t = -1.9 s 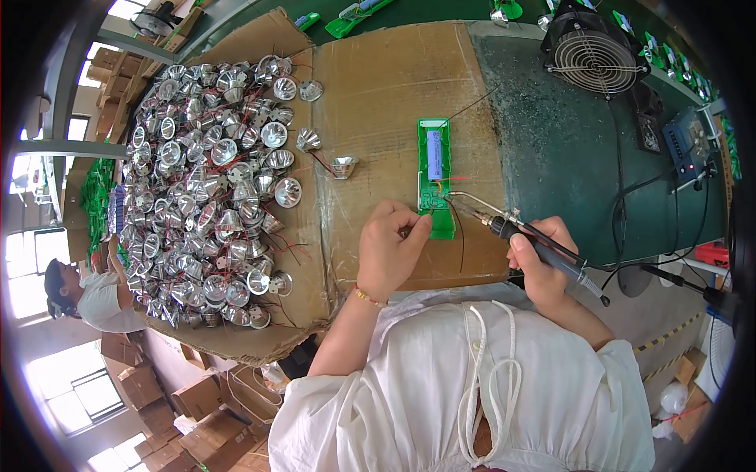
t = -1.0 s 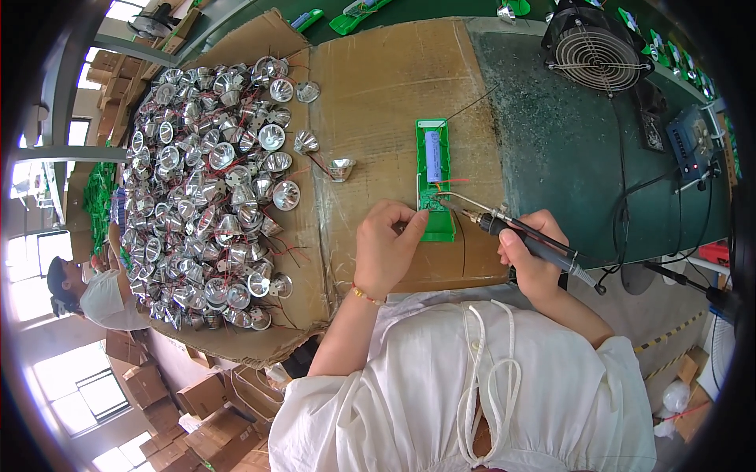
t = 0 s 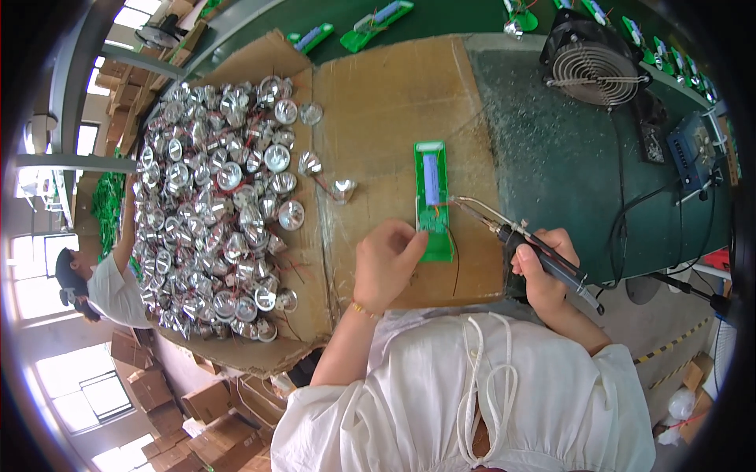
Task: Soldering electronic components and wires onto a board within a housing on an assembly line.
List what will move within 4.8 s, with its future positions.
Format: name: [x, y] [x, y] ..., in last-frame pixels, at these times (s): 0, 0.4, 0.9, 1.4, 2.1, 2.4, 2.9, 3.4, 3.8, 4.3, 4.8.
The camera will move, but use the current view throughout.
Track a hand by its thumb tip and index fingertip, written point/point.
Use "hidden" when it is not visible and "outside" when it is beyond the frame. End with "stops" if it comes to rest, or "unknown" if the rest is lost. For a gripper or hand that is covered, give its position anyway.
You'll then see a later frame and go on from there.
soldering iron with solder feeder: [541, 256] [566, 229] [564, 231] [568, 226] [564, 238] [555, 240] [549, 249] [520, 240] [524, 236] [515, 229] [514, 231]
green housing with battery and board: [432, 201] [445, 46] outside stops
green housing with battery and board: [376, 25] [376, 25] [393, 46] [417, 178] stops
silver reflector cup with wires: [418, 146] [434, 75] [447, 15] stops
silver reflector cup with wires: [344, 189] [344, 189] [344, 189] [353, 195] [387, 231] [385, 235] [399, 242] [398, 233] [396, 226] [403, 253] [405, 253]
left hand: [419, 231]/[412, 240] [426, 70]/[417, 70] [395, 74]/[368, 55] [367, 193]/[339, 187] [381, 198]/[381, 187] [372, 213]/[373, 201] [404, 217]/[401, 215] [414, 210]/[411, 213] stops
right hand: [521, 246]/[532, 242] [543, 211]/[552, 214] [538, 213]/[545, 215] [543, 205]/[549, 208] [540, 216]/[547, 218] [533, 224]/[541, 224] [521, 236]/[534, 231] [487, 230]/[501, 230] [498, 225]/[508, 225] [482, 217]/[494, 219] [482, 217]/[495, 221]

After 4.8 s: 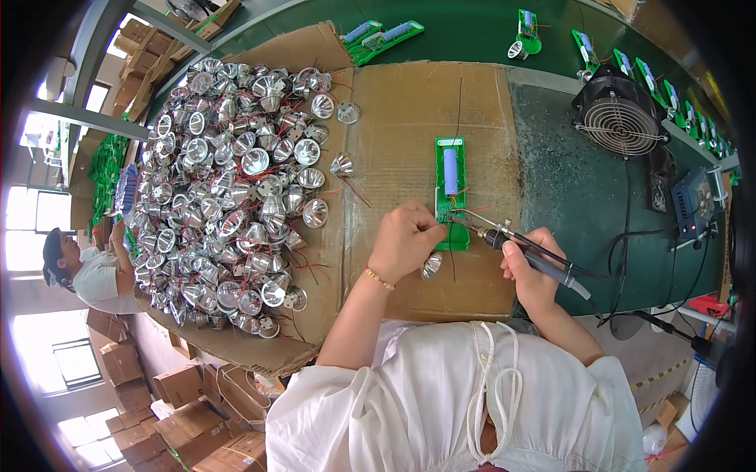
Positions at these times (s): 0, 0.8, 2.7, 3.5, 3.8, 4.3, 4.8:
soldering iron with solder feeder: [534, 257] [536, 260] [577, 247] [544, 269] [541, 265] [550, 267] [547, 272]
silver reflector cup with wires: [431, 265] [432, 266] [498, 47] stops
silver reflector cup with wires: [343, 165] [343, 165] [343, 165] [424, 242] [430, 241] [430, 238] [445, 239]
left hand: [439, 228]/[436, 229] [434, 230]/[429, 234] [355, 195]/[350, 181] [441, 229]/[435, 229] [448, 228]/[439, 233] [447, 227]/[441, 231] [458, 230]/[450, 232]
right hand: [508, 241]/[517, 246] [507, 249]/[518, 250] [561, 227]/[563, 231] [518, 255]/[527, 256] [515, 248]/[524, 252] [529, 250]/[535, 253] [522, 255]/[531, 259]

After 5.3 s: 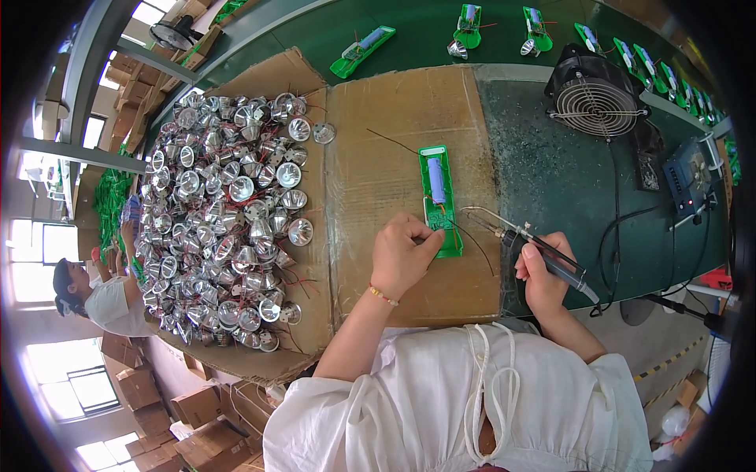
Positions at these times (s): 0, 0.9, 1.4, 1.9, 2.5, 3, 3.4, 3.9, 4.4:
soldering iron with solder feeder: [548, 260] [557, 245] [563, 241] [564, 243] [566, 244] [571, 242] [545, 265] [521, 265] [527, 263]
green housing with battery and board: [439, 202] [433, 25] stops
green housing with battery and board: [361, 51] [369, 43] [427, 201] stops
silver reflector cup with wires: [418, 241] [427, 54] stops
silver reflector cup with wires: [324, 133] hidden hidden [391, 221] [394, 240] [396, 258] [398, 273] [397, 254] [398, 252]
left hand: [438, 233]/[431, 238] [362, 72]/[342, 51] [389, 141]/[346, 129] [393, 218]/[383, 209] [378, 249]/[367, 246] [384, 260]/[374, 260] [406, 240]/[405, 238] [415, 241]/[412, 242] [415, 240]/[413, 243]
right hand: [528, 243]/[535, 246] [538, 229]/[545, 233] [539, 222]/[546, 226] [540, 222]/[545, 227] [542, 223]/[548, 228] [548, 219]/[553, 225] [520, 250]/[528, 248] [492, 252]/[504, 254] [500, 249]/[511, 251]

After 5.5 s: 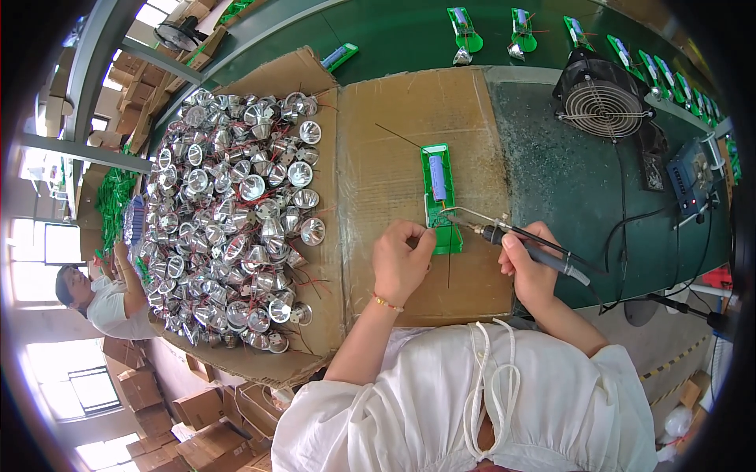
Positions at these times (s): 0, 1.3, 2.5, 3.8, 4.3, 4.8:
soldering iron with solder feeder: [532, 251] [567, 242] [568, 228] [532, 259] [523, 255] [536, 253]
green housing with battery and board: [339, 57] [352, 51] [432, 193] stops
silver reflector cup with wires: [412, 242] [414, 54] stops
left hand: [429, 229]/[424, 238] [352, 60]/[331, 37] [332, 191]/[326, 188] [419, 223]/[414, 223] stops
right hand: [505, 235]/[513, 241] [548, 224]/[553, 229] [544, 206]/[548, 212] [502, 249]/[512, 243] [493, 244]/[504, 245] [510, 240]/[518, 242]

